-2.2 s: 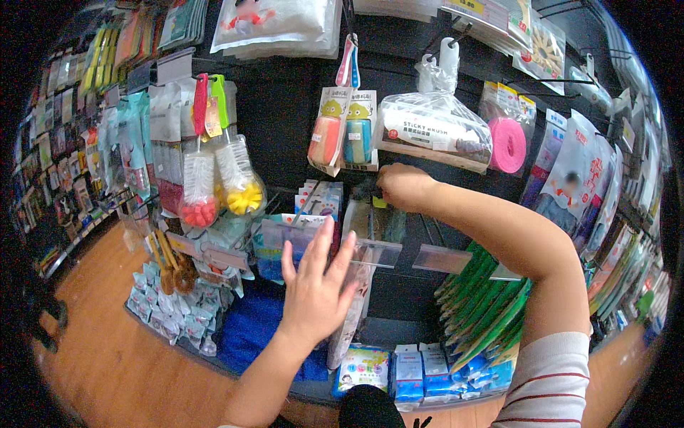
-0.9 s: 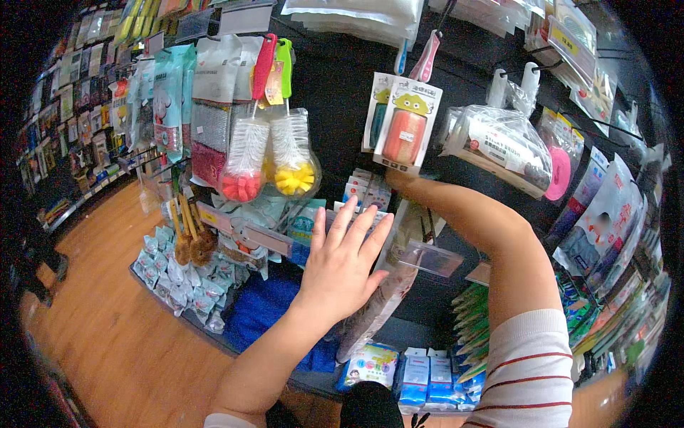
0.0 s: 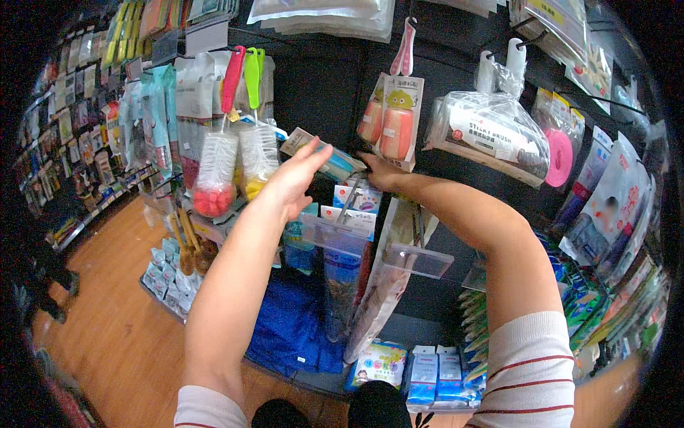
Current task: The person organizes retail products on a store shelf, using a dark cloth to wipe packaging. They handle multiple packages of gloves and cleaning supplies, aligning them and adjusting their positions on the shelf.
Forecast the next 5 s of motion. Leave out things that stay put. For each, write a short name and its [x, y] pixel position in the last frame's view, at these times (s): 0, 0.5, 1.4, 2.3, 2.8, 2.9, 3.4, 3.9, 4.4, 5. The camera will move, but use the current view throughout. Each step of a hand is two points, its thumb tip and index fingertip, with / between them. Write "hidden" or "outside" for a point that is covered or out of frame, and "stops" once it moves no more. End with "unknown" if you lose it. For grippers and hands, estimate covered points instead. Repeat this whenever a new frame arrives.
blue sponge cup brush in card package: [326, 158] [324, 160] [336, 152] [338, 104] [349, 112] [344, 161] [366, 126] [394, 129] stops
left hand: [334, 148]/[315, 139] [328, 113]/[297, 125] [348, 130]/[326, 127] [361, 112]/[347, 80] [369, 104]/[365, 90] [378, 101]/[366, 100] [399, 47]/[395, 59] [373, 130]/[370, 114] [351, 246]/[337, 204] [355, 248]/[341, 209]
right hand: [368, 174]/[358, 154] [368, 174]/[356, 162] [376, 182]/[375, 163] [372, 187]/[365, 159] [373, 188]/[367, 163] [370, 189]/[364, 163] [366, 184]/[360, 161] [371, 176]/[364, 156] [368, 176]/[363, 159] [369, 157]/[365, 145]

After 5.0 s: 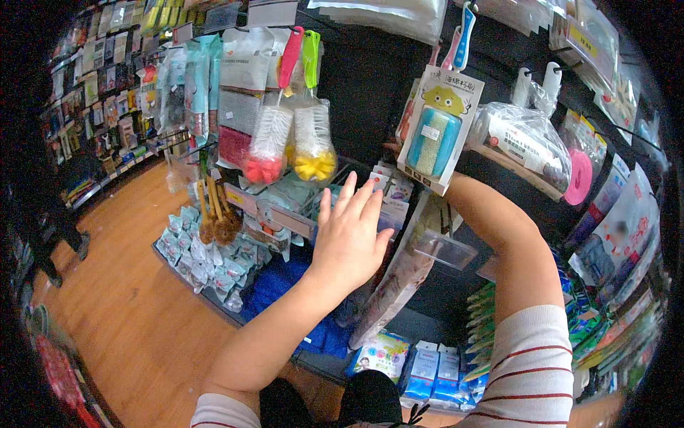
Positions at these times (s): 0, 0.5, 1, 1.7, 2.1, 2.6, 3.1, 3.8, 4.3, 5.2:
pink sponge cup brush in card package: hidden hidden hidden hidden hidden hidden [382, 118] [363, 118] [383, 112] [420, 124]
left hand: [386, 230]/[378, 192] [373, 152]/[365, 128] [416, 122]/[419, 124] [417, 114]/[425, 122] [407, 112]/[411, 116] [397, 113]/[398, 106] [368, 114]/[377, 106] [341, 113]/[352, 106] [354, 98]/[366, 82] [397, 111]/[406, 95]

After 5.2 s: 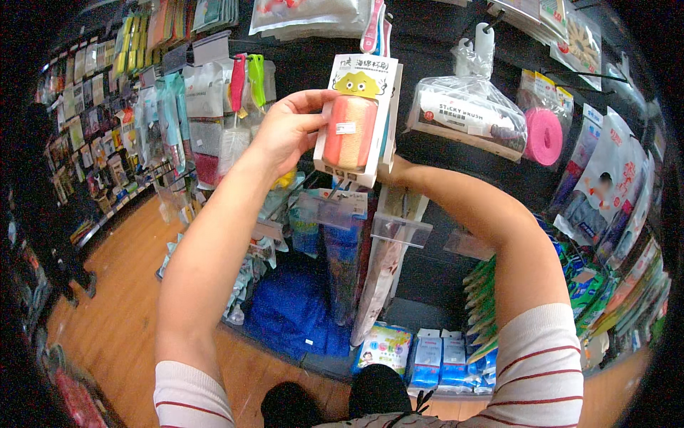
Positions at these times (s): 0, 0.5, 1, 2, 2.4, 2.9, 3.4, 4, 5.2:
pink sponge cup brush in card package: [356, 118] [368, 115] [370, 115] [366, 114] [363, 112] [371, 113] [369, 138] [377, 171] [380, 179]
dark grey-green cloth: hidden hidden [359, 180] [346, 183] [363, 193] [383, 187] [423, 178] [423, 182] [466, 185]
left hand: [331, 111]/[338, 94] [347, 108]/[350, 93] [350, 108]/[354, 93] [348, 107]/[350, 92] [341, 108]/[346, 93] [337, 113]/[339, 99] [324, 143]/[328, 124] [375, 183]/[369, 148] [364, 197]/[381, 164]

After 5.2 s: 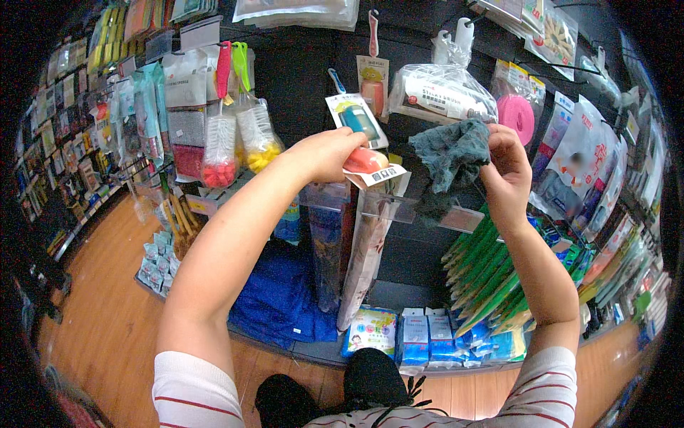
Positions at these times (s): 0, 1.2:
pink sponge cup brush in card package: [363, 162] [340, 125]
dark grey-green cloth: [449, 163] [424, 197]
left hand: [349, 180]/[363, 148] [329, 147]/[327, 126]
right hand: [480, 157]/[487, 141] [450, 159]/[430, 147]

